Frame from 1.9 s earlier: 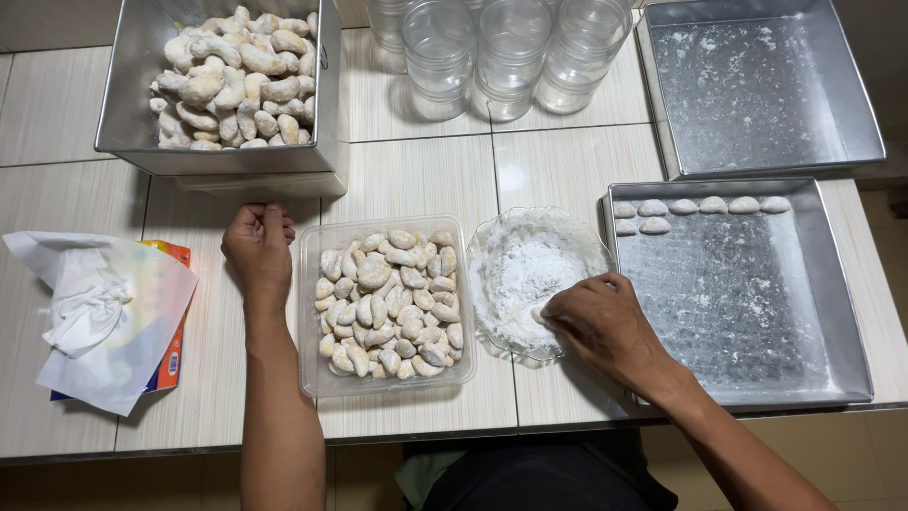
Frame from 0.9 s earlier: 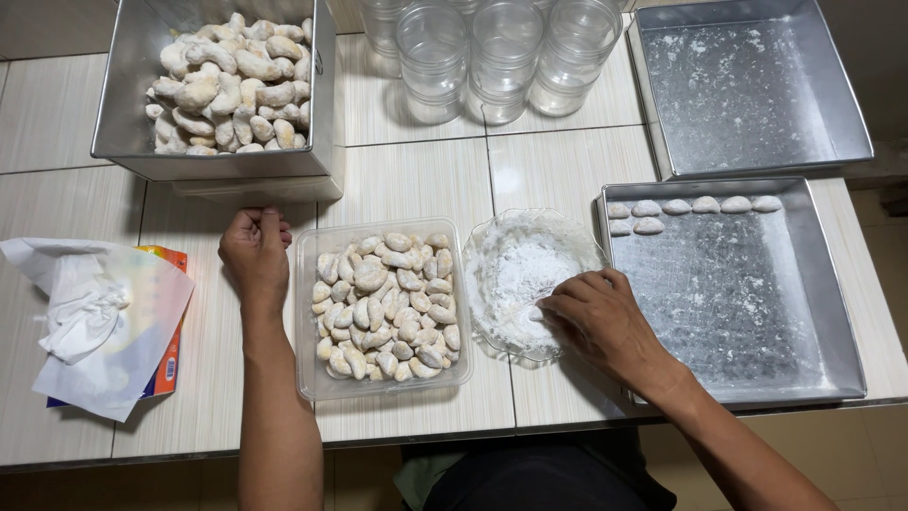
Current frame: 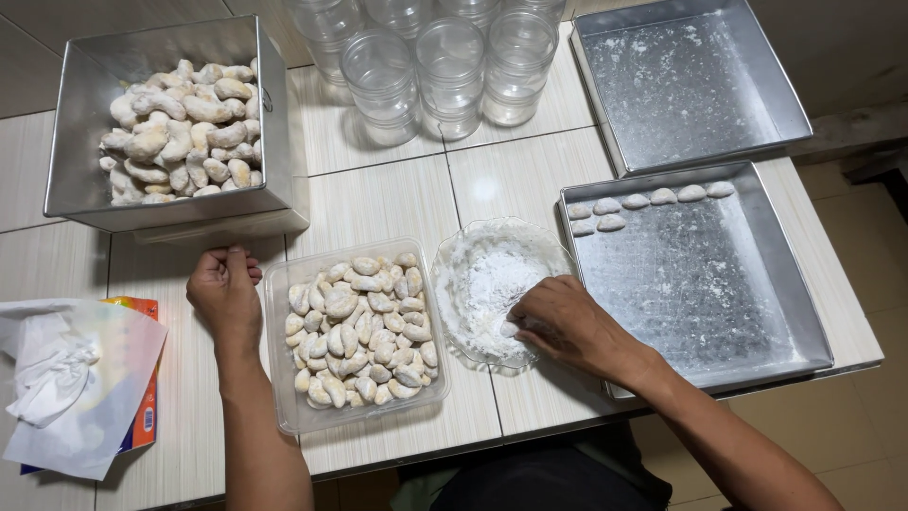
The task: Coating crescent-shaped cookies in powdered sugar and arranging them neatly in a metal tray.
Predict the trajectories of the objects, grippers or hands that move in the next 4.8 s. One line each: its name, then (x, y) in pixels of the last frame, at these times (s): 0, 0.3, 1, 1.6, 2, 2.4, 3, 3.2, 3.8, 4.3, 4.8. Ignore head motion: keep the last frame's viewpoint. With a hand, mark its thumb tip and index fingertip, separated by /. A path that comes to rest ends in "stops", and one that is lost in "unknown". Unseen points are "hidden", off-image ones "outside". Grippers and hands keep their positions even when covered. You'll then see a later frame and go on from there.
small crescent cookie: (508, 328) (513, 322) (655, 208) (641, 221) stops
right hand: (516, 336)/(515, 326) (519, 333)/(519, 322) (664, 217)/(660, 197) (646, 226)/(648, 210) (645, 225)/(650, 213) (648, 225)/(649, 214) (543, 308)/(563, 306) (512, 319)/(507, 313) (413, 340)/(418, 335) (419, 345)/(413, 342) (422, 348)/(413, 339)

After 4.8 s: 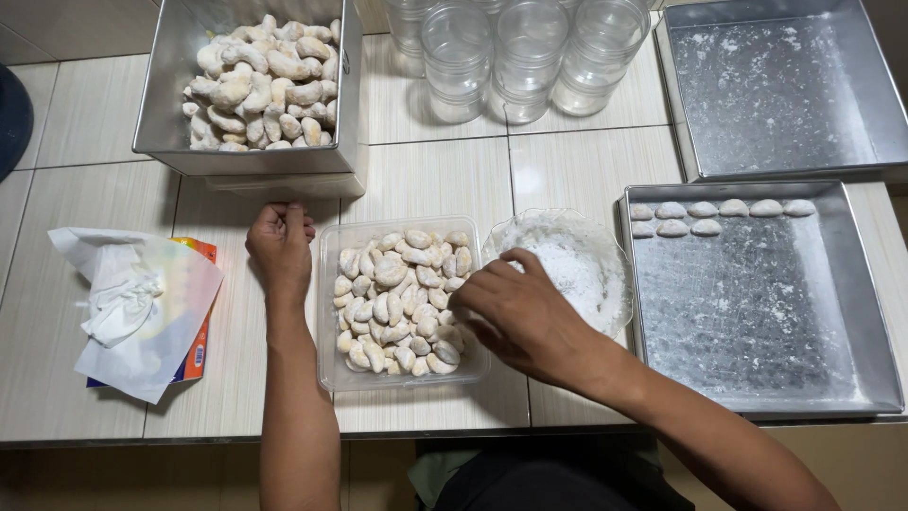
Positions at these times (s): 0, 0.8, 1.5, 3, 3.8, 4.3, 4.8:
small crescent cookie: (457, 308) (571, 297) (562, 304) (565, 309) (551, 319) stops
right hand: (471, 327)/(465, 317) (588, 307)/(579, 299) (569, 316)/(567, 309) (576, 325)/(571, 314) (560, 332)/(556, 320) (566, 339)/(563, 334) (565, 337)/(559, 326)

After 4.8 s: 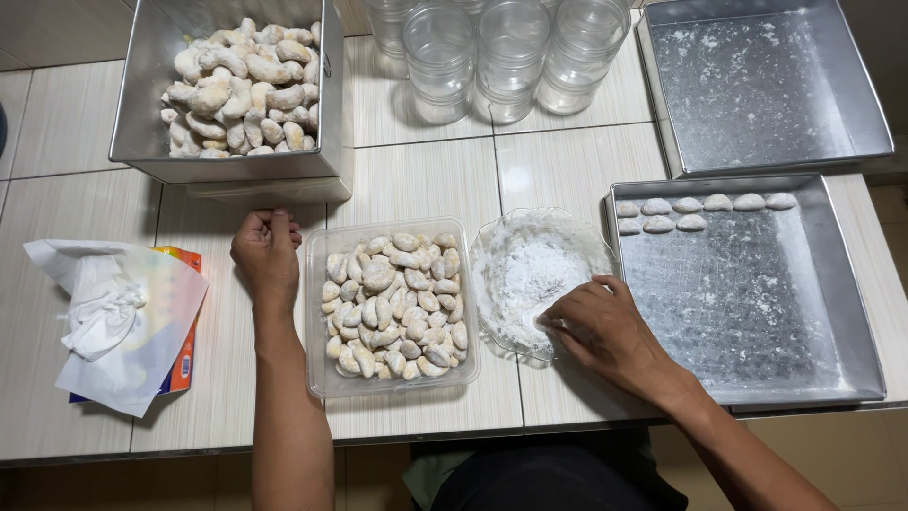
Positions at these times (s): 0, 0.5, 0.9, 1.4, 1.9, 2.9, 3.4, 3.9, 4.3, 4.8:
small crescent cookie: (542, 321) (543, 316) (544, 312) (542, 314) (548, 311) (551, 301) (552, 295) (557, 295) (679, 237) (728, 221)
right hand: (553, 335)/(547, 325) (552, 326)/(546, 318) (548, 324)/(550, 316) (560, 321)/(552, 318) (561, 320)/(557, 309) (566, 314)/(557, 300) (566, 303)/(554, 285) (570, 304)/(563, 290) (683, 246)/(682, 229) (732, 227)/(735, 212)

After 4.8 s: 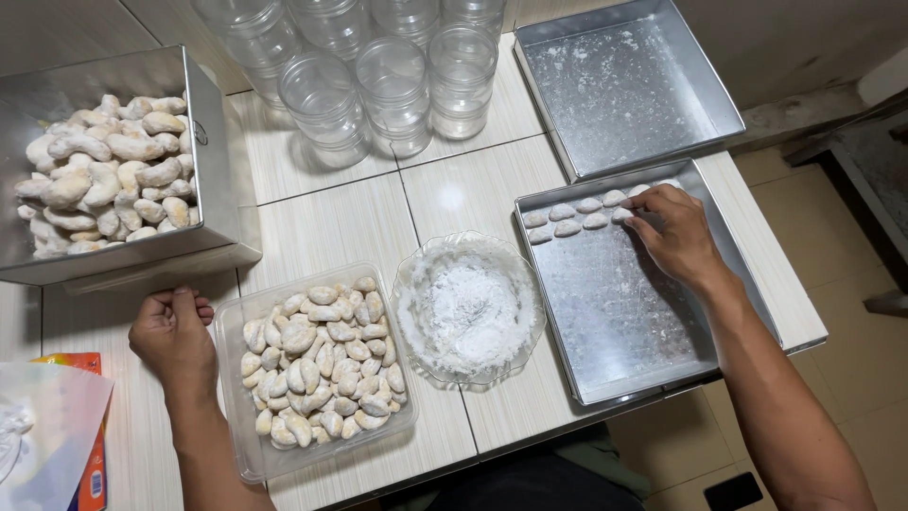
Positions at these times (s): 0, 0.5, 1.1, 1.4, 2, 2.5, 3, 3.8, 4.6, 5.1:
small crescent cookie: hidden hidden hidden hidden hidden hidden hidden (499, 317) (481, 330) (455, 345)
right hand: (627, 219)/(626, 204) (622, 217)/(624, 206) (624, 219)/(625, 206) (630, 217)/(632, 198) (488, 316)/(482, 312) (373, 397)/(370, 393) (367, 411)/(367, 411) (508, 323)/(503, 316) (486, 340)/(484, 334) (467, 358)/(458, 348)

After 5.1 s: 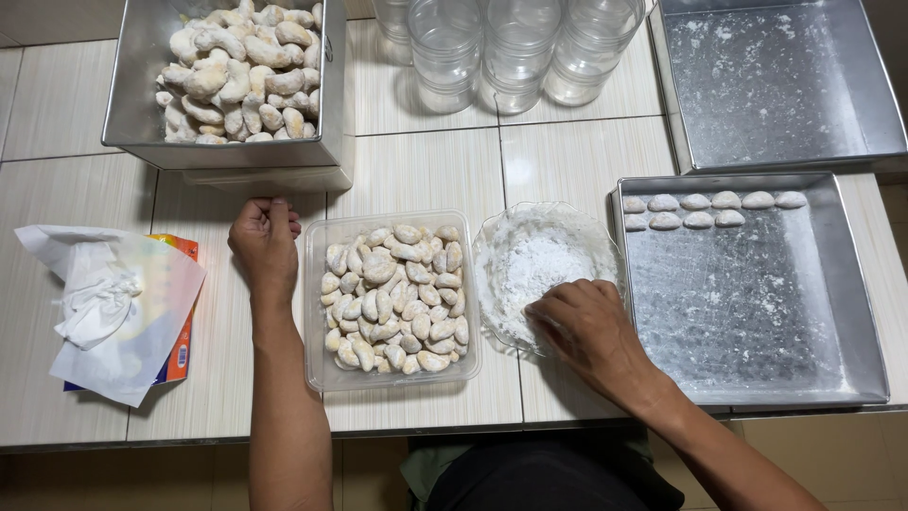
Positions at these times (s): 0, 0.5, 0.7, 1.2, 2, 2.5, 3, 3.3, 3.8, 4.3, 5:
small crescent cookie: (529, 312) (544, 308) (539, 312) (541, 310) (554, 311) (538, 313) (540, 308) (543, 309) (549, 308) stops
right hand: (539, 327)/(532, 316) (550, 320)/(550, 313) (545, 325)/(543, 320) (551, 322)/(548, 317) (565, 322)/(562, 316) (549, 326)/(544, 318) (551, 320)/(545, 312) (549, 321)/(549, 312) (560, 325)/(553, 312) (572, 313)/(562, 314) (566, 321)/(564, 312)

